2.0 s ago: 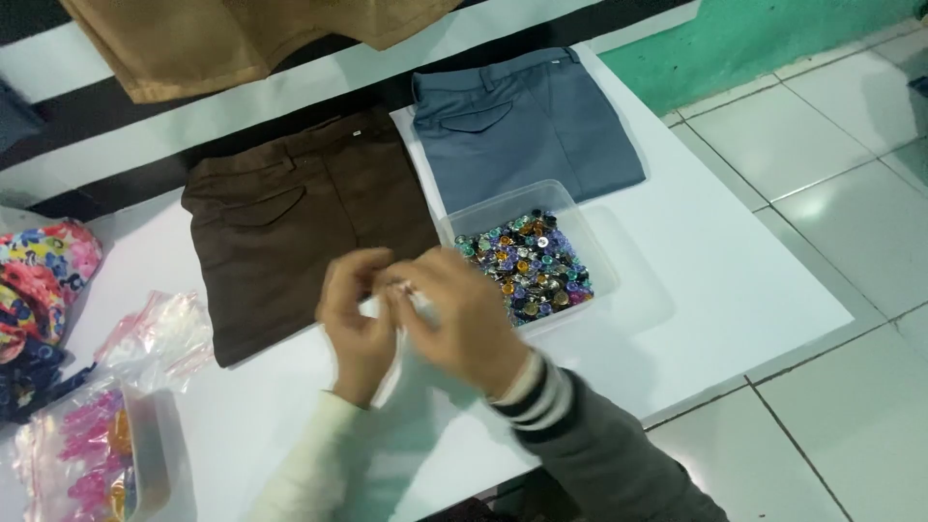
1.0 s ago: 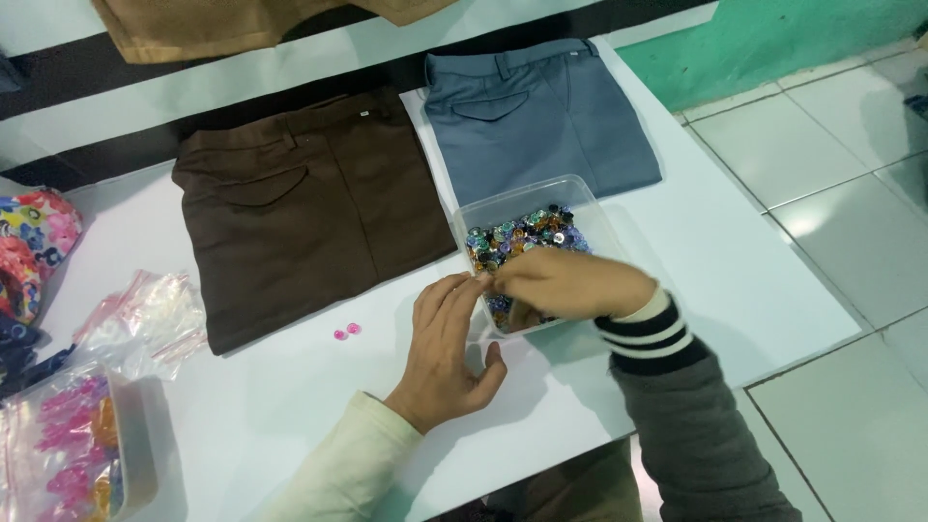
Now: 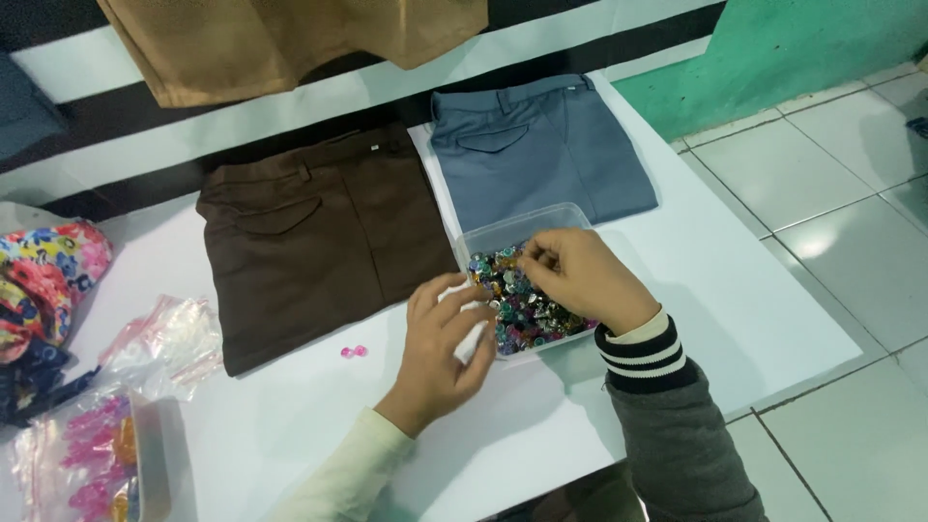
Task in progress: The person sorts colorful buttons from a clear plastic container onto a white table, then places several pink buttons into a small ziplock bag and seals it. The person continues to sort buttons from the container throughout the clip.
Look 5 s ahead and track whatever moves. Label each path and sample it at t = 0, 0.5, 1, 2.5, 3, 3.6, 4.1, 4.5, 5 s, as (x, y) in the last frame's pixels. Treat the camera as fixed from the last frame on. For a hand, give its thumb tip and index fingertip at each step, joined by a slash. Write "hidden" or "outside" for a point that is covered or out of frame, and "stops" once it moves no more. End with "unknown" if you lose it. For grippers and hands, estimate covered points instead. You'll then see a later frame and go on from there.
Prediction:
left hand: (490, 333)/(500, 317) (505, 286)/(509, 289) (496, 293)/(502, 295) (489, 283)/(499, 276) (497, 292)/(502, 289) (497, 291)/(503, 288) (496, 284)/(505, 284) (510, 308)/(519, 304) (504, 302)/(513, 290)
right hand: (525, 264)/(524, 270) (536, 246)/(534, 251) (532, 252)/(530, 257) (551, 278)/(549, 276) (531, 301)/(531, 300) (547, 292)/(541, 304) (549, 294)/(550, 303) (549, 268)/(536, 269) (550, 263)/(537, 260)

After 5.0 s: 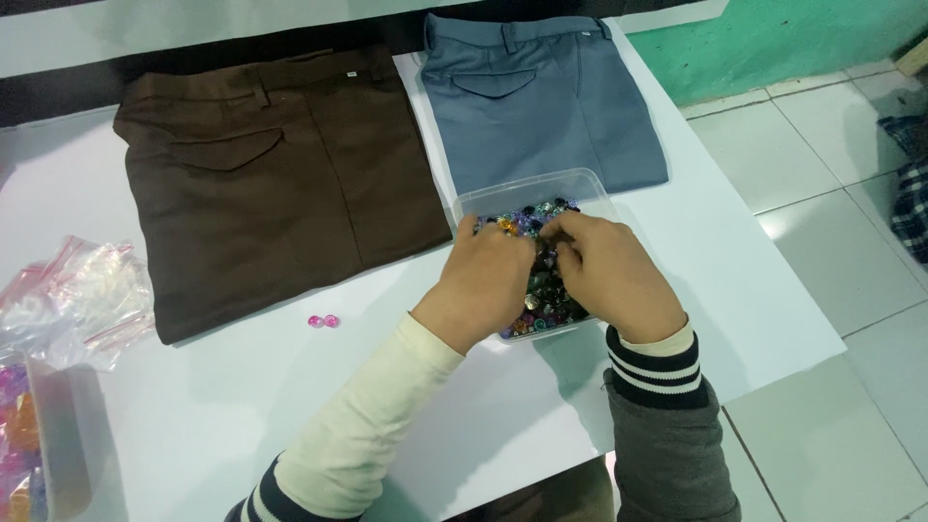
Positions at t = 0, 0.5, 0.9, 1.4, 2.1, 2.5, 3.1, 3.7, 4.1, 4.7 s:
left hand: (503, 283)/(513, 269) (499, 267)/(511, 249) (501, 269)/(511, 256) (502, 274)/(508, 268) (510, 280)/(511, 275) (501, 248)/(504, 251) (549, 276)/(555, 270) (513, 266)/(516, 269) (507, 254)/(515, 252) (511, 248)/(515, 254)
right hand: (562, 244)/(545, 238) (569, 270)/(559, 264) (575, 263)/(559, 256) (554, 279)/(550, 281) (560, 259)/(549, 252) (562, 249)/(542, 242) (598, 227)/(577, 204) (558, 243)/(538, 222) (577, 268)/(555, 246) (545, 259)/(537, 246)

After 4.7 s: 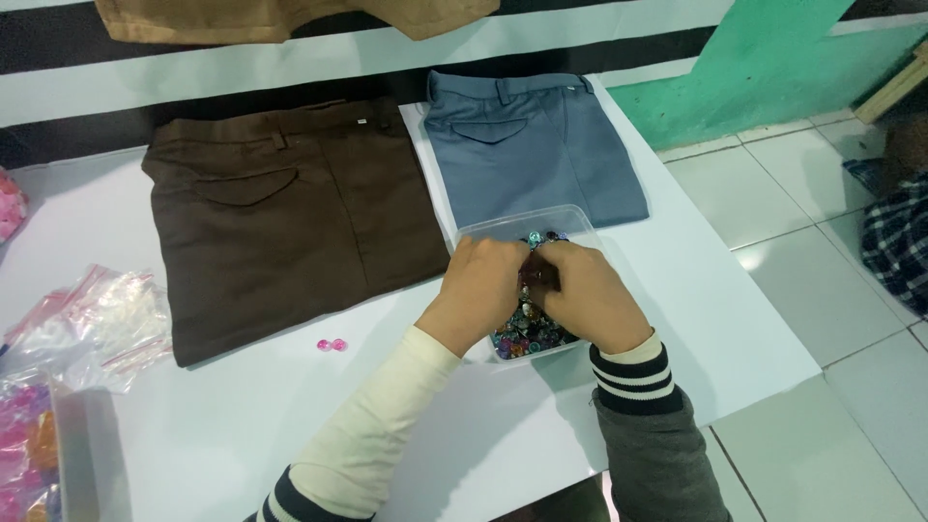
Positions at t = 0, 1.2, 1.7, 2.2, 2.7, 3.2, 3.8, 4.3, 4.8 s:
left hand: (506, 278)/(510, 283) (326, 387)/(328, 376) (312, 384)/(308, 361) (315, 369)/(320, 354) (305, 352)/(303, 329) (472, 304)/(480, 289) (477, 307)/(488, 313) (490, 274)/(504, 262) (500, 289)/(507, 285)
right hand: (537, 287)/(530, 275) (342, 369)/(344, 362) (338, 371)/(336, 360) (348, 369)/(345, 353) (356, 362)/(352, 354) (534, 231)/(530, 234) (528, 276)/(513, 278) (547, 259)/(544, 268) (579, 250)/(574, 260)

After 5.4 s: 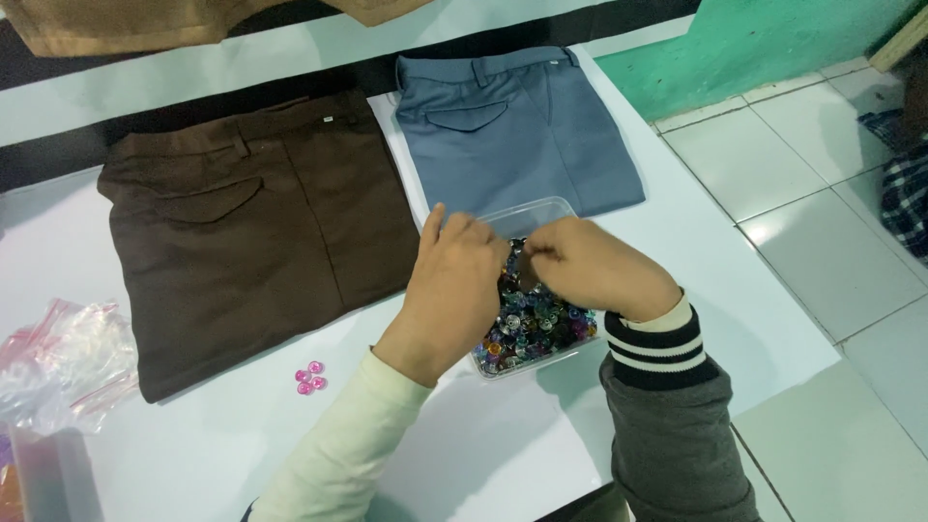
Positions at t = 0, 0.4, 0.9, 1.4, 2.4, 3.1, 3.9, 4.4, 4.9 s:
left hand: (476, 267)/(497, 261) (475, 263)/(486, 243) (480, 326)/(486, 316) (471, 309)/(480, 310) (481, 314)/(492, 303) (479, 338)/(489, 341) (482, 330)/(492, 325) (479, 330)/(490, 322) (490, 331)/(502, 322)
right hand: (541, 258)/(532, 254) (520, 286)/(519, 291) (523, 304)/(508, 321) (518, 281)/(497, 277) (532, 268)/(515, 275) (548, 277)/(555, 285) (536, 249)/(541, 271) (543, 253)/(540, 270) (540, 258)/(538, 269)

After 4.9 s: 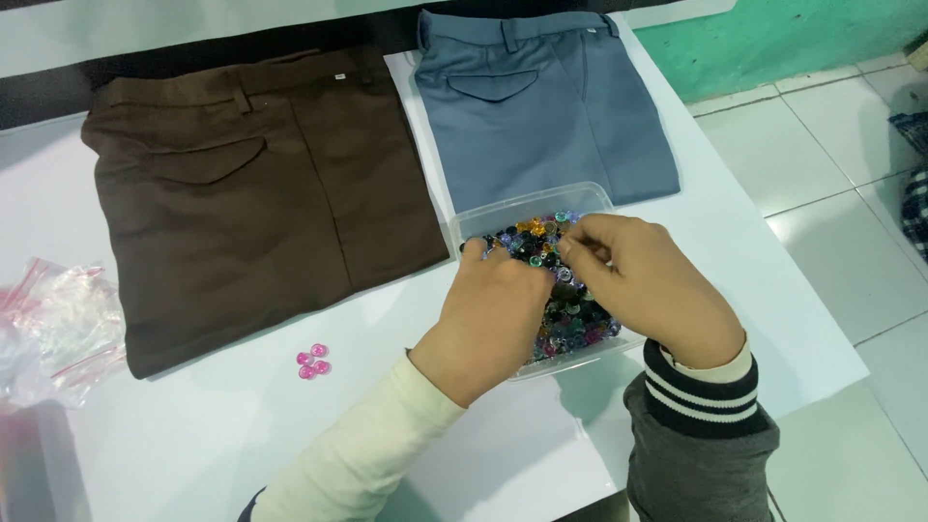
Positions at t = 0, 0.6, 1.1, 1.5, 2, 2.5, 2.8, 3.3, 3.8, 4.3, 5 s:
pink button: hidden hidden hidden hidden hidden hidden (419, 295) (324, 400) (325, 398) (317, 395) (307, 390)
pink button: hidden hidden hidden hidden hidden (558, 205) (489, 261) (335, 401) (327, 403) (328, 398) (328, 391)
left hand: (509, 320)/(522, 312) (490, 307)/(500, 306) (492, 306)/(502, 311) (494, 295)/(502, 296) (516, 261)/(512, 263) (506, 245)/(519, 237) (408, 313)/(409, 299) (314, 420)/(319, 401) (316, 417)/(318, 398) (281, 415)/(281, 394) (495, 292)/(507, 278)
right hand: (576, 247)/(570, 258) (575, 259)/(561, 239) (563, 262)/(555, 248) (556, 279)/(539, 266) (550, 255)/(534, 245) (555, 218)/(542, 199) (467, 280)/(482, 264) (330, 413)/(313, 405) (325, 420)/(311, 400) (316, 430)/(355, 427) (513, 310)/(523, 320)

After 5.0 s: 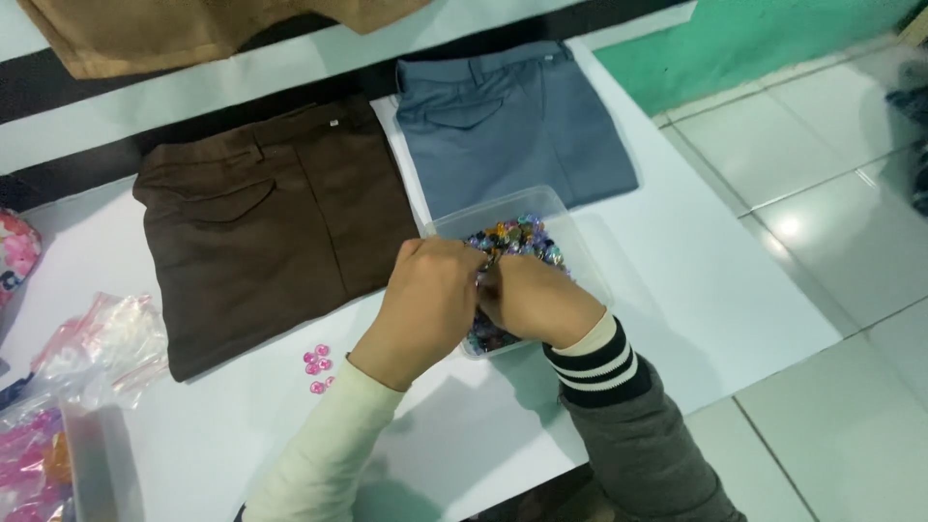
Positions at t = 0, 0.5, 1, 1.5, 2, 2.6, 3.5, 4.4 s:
left hand: (466, 284)/(477, 272) (478, 300)/(496, 274) (437, 259)/(457, 239) (457, 266)/(471, 247) (457, 262)/(467, 246) (497, 289)/(506, 246) (510, 302)/(517, 291) (473, 296)/(485, 287)
right hand: (484, 298)/(497, 307) (518, 255)/(498, 231) (519, 251)/(502, 249) (528, 262)/(518, 242) (525, 249)/(509, 237) (549, 224)/(516, 199) (531, 212)/(521, 195) (528, 251)/(504, 243)

